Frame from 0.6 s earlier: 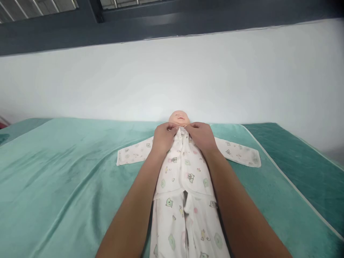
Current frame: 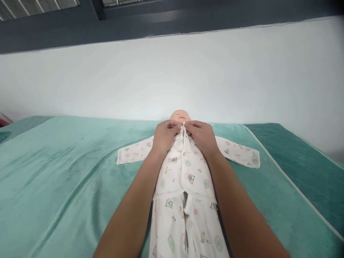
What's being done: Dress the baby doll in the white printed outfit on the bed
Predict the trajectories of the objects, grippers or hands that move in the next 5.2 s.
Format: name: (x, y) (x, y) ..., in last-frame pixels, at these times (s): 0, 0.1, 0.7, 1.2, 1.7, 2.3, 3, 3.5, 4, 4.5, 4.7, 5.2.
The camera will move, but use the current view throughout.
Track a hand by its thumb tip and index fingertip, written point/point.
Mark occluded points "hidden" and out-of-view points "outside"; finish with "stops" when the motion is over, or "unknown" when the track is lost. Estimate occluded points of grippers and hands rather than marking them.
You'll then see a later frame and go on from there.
white printed baby shirt: (183, 159) (183, 159) (183, 159) (182, 160) (182, 160) (183, 160) (182, 160) (183, 162) (183, 160) (182, 161) (179, 162) (176, 163)
left hand: (181, 126)/(181, 128) (181, 126)/(181, 128) (181, 126)/(180, 127) (184, 130)/(181, 127) (179, 131)/(180, 129) (179, 131)/(183, 130) (174, 136)/(183, 133) (175, 141)/(180, 140) (180, 144)/(180, 142) (179, 143)/(179, 144) (179, 143)/(179, 144) (179, 141)/(182, 139)
right hand: (186, 126)/(184, 129) (186, 125)/(184, 128) (181, 131)/(180, 129) (181, 135)/(181, 131) (185, 131)/(180, 131) (190, 134)/(184, 134) (192, 147)/(183, 138) (191, 153)/(186, 143) (192, 151)/(187, 143) (188, 156)/(179, 148) (184, 157)/(180, 151) (181, 159)/(179, 146)

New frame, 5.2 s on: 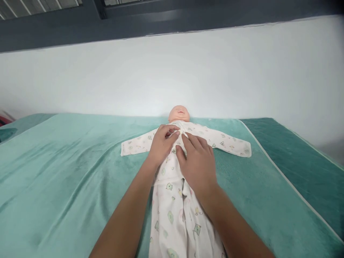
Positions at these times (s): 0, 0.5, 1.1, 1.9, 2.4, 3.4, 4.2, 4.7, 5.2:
white printed baby shirt: (175, 151) (177, 151) (177, 151) (173, 154) (174, 153) (176, 151) (182, 151) stops
left hand: (177, 133)/(181, 131) (179, 133)/(183, 133) (179, 133)/(181, 136) (182, 133)/(182, 137) (180, 134)/(179, 138) (181, 132)/(183, 134) (180, 129)/(187, 125) (179, 129)/(183, 123) (179, 129)/(183, 123)
right hand: (180, 147)/(178, 137) (183, 146)/(177, 136) (184, 146)/(176, 145) (181, 148)/(175, 150) (180, 149)/(173, 147) (182, 144)/(182, 139) (192, 139)/(186, 150) (194, 138)/(187, 141) (187, 128)/(180, 131)

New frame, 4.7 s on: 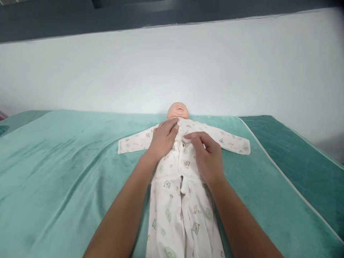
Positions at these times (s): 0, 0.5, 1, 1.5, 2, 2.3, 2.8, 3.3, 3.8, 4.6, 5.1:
left hand: (178, 126)/(181, 120) (177, 126)/(181, 120) (177, 127)/(182, 120) (173, 140)/(178, 133) (182, 149)/(183, 151) (184, 147)/(184, 149) (179, 146)/(183, 150) (178, 148)/(185, 148) (179, 147)/(182, 151) (178, 148)/(179, 148) (178, 151)/(180, 152)
right hand: (192, 135)/(185, 139) (185, 125)/(178, 128) (185, 126)/(180, 122) (196, 137)/(191, 132) (193, 147)/(186, 144) (188, 148)/(185, 147) (185, 152)/(185, 150) (186, 151)/(185, 150) (187, 152)/(184, 152) (188, 152)/(184, 155) (187, 147)/(186, 158)

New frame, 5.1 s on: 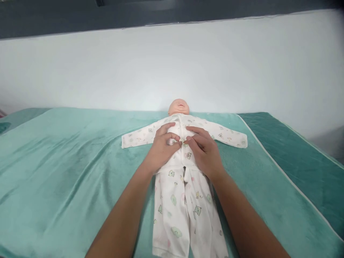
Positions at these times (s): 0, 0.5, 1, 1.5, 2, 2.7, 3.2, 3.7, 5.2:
left hand: (180, 143)/(182, 144) (180, 143)/(183, 144) (179, 143)/(182, 144) (174, 140)/(184, 136) (173, 138)/(185, 130) (133, 153)/(140, 141) (123, 142)/(126, 137) (117, 146)/(124, 135) outside
right hand: (189, 139)/(188, 150) (191, 137)/(186, 143) (188, 139)/(183, 143) (189, 143)/(187, 140) (188, 139)/(181, 133) (215, 158)/(213, 144) (241, 143)/(242, 137) (247, 145)/(245, 135) outside

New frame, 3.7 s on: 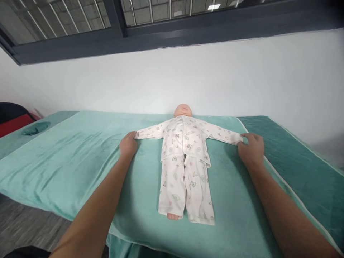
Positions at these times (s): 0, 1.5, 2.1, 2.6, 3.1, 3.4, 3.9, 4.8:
white printed baby pants: (185, 188) (185, 188) (185, 183) (186, 185) (185, 185) (186, 183) (186, 185) (190, 177)
left hand: (132, 140)/(137, 132) (174, 219)/(183, 223) (176, 221)/(178, 213) (169, 222)/(180, 224) (175, 214)/(179, 213) (183, 222)/(189, 219) (177, 223)/(187, 220) (206, 210)/(197, 204)
right hand: (241, 142)/(241, 134) (213, 235)/(212, 243) (202, 223)/(195, 223) (206, 225)/(194, 222) (209, 226)/(198, 223) (210, 225)/(198, 223) (210, 229)/(199, 227) (214, 226)/(212, 221)

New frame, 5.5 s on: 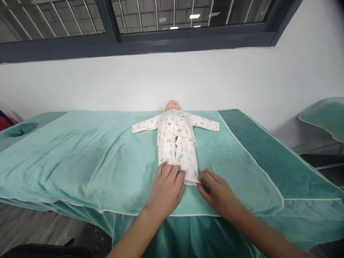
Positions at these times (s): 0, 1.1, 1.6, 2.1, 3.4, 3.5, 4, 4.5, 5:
crumpled white garment with teal print: hidden outside hidden hidden (225, 147) (224, 146) (234, 158) stops
left hand: (182, 179)/(185, 174) (76, 241)/(67, 240) unknown
right hand: (200, 183)/(200, 184) (211, 172)/(215, 181) (210, 170)/(213, 177) (203, 166)/(201, 163) (225, 155)/(225, 141) (227, 156)/(229, 138) (181, 124)/(183, 113) (177, 112)/(176, 110) (174, 112)/(172, 110)

